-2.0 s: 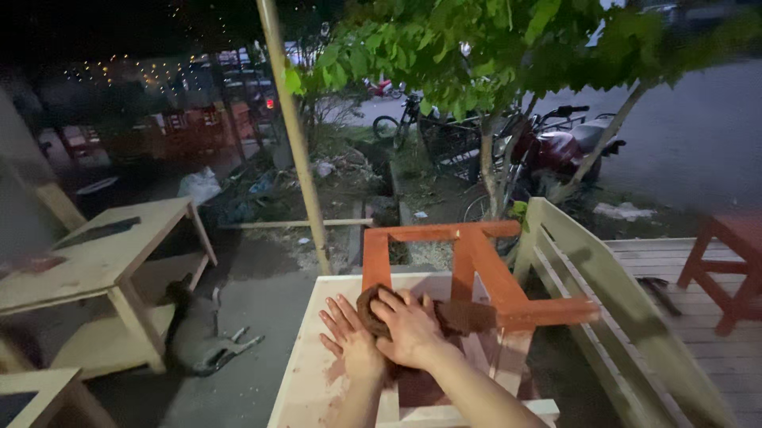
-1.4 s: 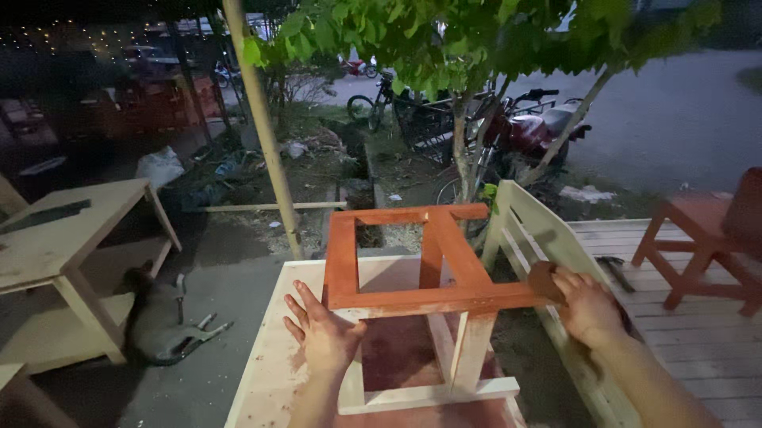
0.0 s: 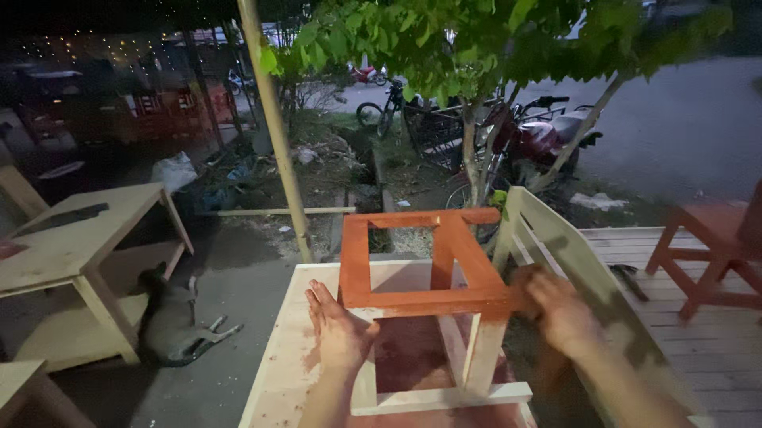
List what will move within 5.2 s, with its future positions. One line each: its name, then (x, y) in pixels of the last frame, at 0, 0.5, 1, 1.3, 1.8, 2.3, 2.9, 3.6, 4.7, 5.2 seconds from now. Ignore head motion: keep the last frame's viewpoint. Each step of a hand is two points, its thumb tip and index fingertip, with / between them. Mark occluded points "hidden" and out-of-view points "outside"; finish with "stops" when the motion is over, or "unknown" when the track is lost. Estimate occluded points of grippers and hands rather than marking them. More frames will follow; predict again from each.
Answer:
brown staining rag: (530, 297) (358, 304) (494, 305) (545, 295) (340, 311) (526, 305) (440, 250) (340, 290) (408, 289) (410, 300)
left hand: (375, 324)/(315, 284) (378, 318)/(335, 281) (379, 327)/(320, 280) (379, 326)/(318, 281) (367, 317)/(334, 283) (373, 327)/(314, 284) (376, 324)/(317, 282) (371, 326)/(329, 288) (376, 326)/(318, 286) (374, 328)/(314, 287)
right hand: (546, 315)/(530, 283) (379, 331)/(352, 297) (521, 317)/(497, 287) (554, 312)/(545, 276) (361, 336)/(342, 301) (549, 326)/(532, 292) (441, 255)/(454, 222) (330, 315)/(346, 295) (395, 312)/(409, 299) (408, 329)/(414, 305)

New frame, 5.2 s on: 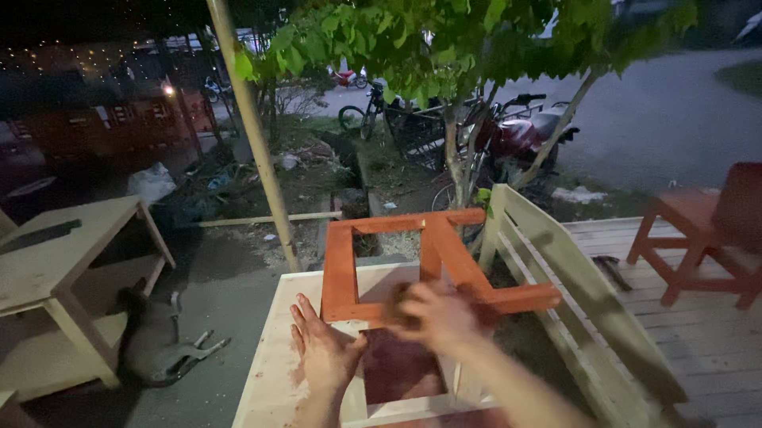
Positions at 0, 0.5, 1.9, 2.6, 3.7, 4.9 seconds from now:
brown staining rag: (400, 306) (520, 286) (539, 280) (387, 237) (398, 279) (405, 281)
left hand: (365, 336)/(300, 298) (366, 333)/(301, 299) (371, 333)/(312, 294) (379, 216)/(366, 200) (408, 255)/(415, 244) (413, 245)/(415, 243)
right hand: (400, 336)/(405, 310) (514, 300)/(528, 287) (551, 289)/(545, 276) (394, 184)/(397, 189) (441, 224)/(442, 224) (452, 234)/(454, 230)

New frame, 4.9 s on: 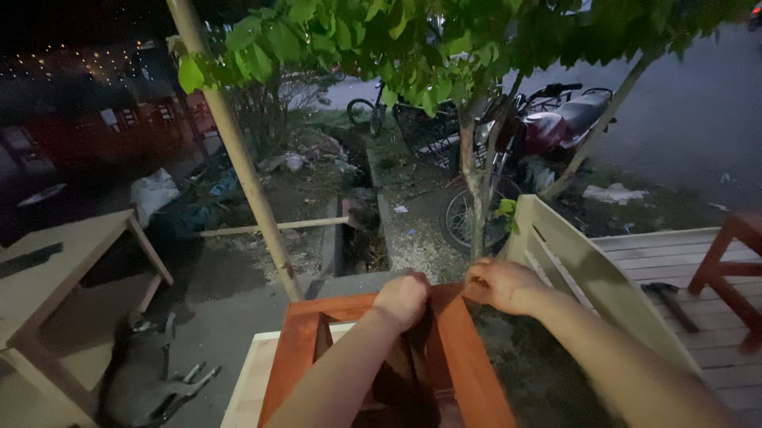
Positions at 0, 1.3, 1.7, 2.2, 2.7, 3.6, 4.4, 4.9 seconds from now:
brown staining rag: (407, 351) (392, 303) (376, 290) (388, 254) (383, 257) (340, 294) (449, 282) (447, 282)
left hand: (417, 298)/(421, 294) (397, 230)/(391, 229) (351, 251)/(347, 243) (376, 259)/(370, 245) (362, 264)/(357, 235) (261, 321)/(267, 315) (246, 346)/(253, 337) (250, 359)/(258, 350)
right hand: (469, 291)/(471, 282) (424, 303)/(432, 257) (405, 211)/(416, 210) (436, 209)/(426, 207) (403, 227)/(397, 228) (312, 305)/(315, 294) (437, 280)/(433, 266) (432, 305)/(428, 287)

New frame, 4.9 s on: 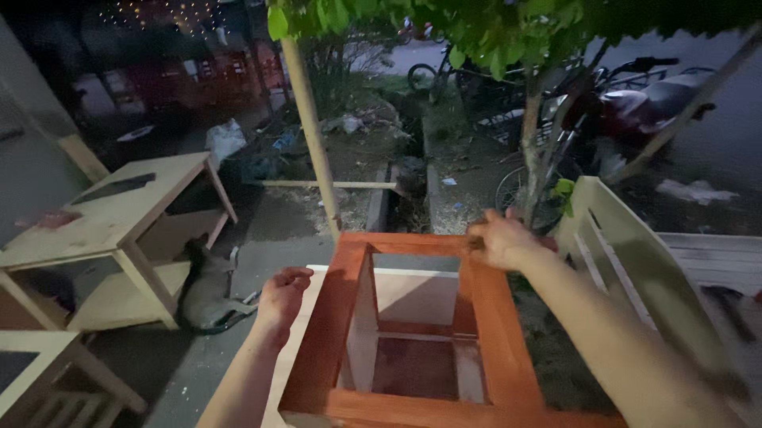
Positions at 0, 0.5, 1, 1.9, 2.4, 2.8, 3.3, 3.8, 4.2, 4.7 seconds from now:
brown staining rag: (488, 241) (514, 317) (572, 392) (376, 345) (634, 377) (394, 331) (334, 332) (584, 355) (470, 349) (388, 342)
left hand: (308, 276)/(314, 271) (316, 289)/(320, 279) (324, 324)/(308, 305) (368, 375)/(303, 324) (374, 373)/(302, 325) (383, 365)/(300, 323) (375, 354)/(324, 316) (385, 376)/(314, 318) (387, 372)/(320, 317) (377, 373)/(312, 319)
right hand: (470, 259)/(469, 244) (509, 342)/(500, 319) (586, 427)/(555, 400) (372, 403)/(347, 338) (637, 406)/(612, 348) (400, 369)/(389, 310) (342, 382)/(315, 336) (605, 409)/(576, 351) (479, 385)/(454, 345) (394, 380)/(375, 351)

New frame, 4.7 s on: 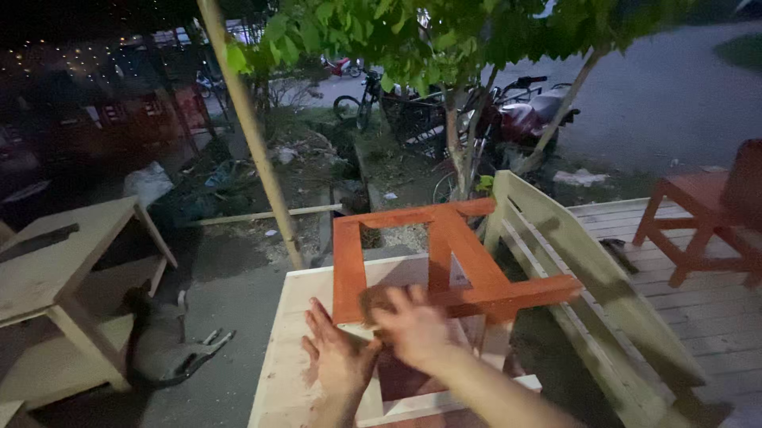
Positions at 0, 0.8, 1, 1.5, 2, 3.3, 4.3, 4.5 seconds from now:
brown staining rag: (383, 307) (513, 273) (372, 297) (352, 308) (527, 287) (392, 304) (590, 317) (529, 351)
left hand: (376, 339)/(312, 305) (364, 337)/(301, 305) (371, 334)/(308, 303) (374, 343)/(317, 305) (362, 340)/(300, 307) (367, 340)/(308, 306) (374, 361)/(327, 336) (382, 401)/(383, 362)
right hand: (394, 337)/(374, 317) (519, 300)/(502, 254) (386, 336)/(361, 297) (373, 343)/(347, 316) (559, 316)/(518, 283) (411, 339)/(380, 307) (572, 328)/(592, 299) (516, 352)/(530, 322)

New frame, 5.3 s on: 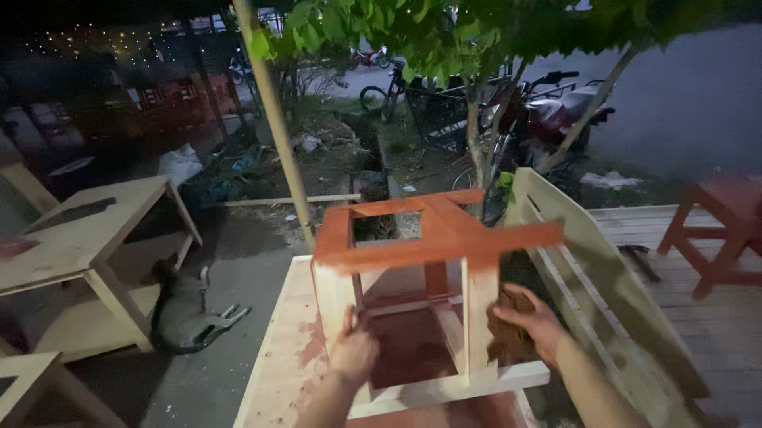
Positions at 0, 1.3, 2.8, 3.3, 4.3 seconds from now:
brown staining rag: (510, 331) (456, 248) (421, 208) (435, 213) (419, 217)
partly red-stained wooden chair frame: (414, 291) (395, 263) (396, 250) (399, 248) (392, 267)
left hand: (367, 351)/(365, 344) (354, 241)/(347, 221) (357, 232)/(342, 209) (365, 234)/(348, 208) (342, 255)/(348, 228)
right hand: (499, 309)/(503, 289) (452, 267)/(446, 242) (433, 230)/(412, 209) (443, 239)/(434, 209) (422, 249)/(415, 208)

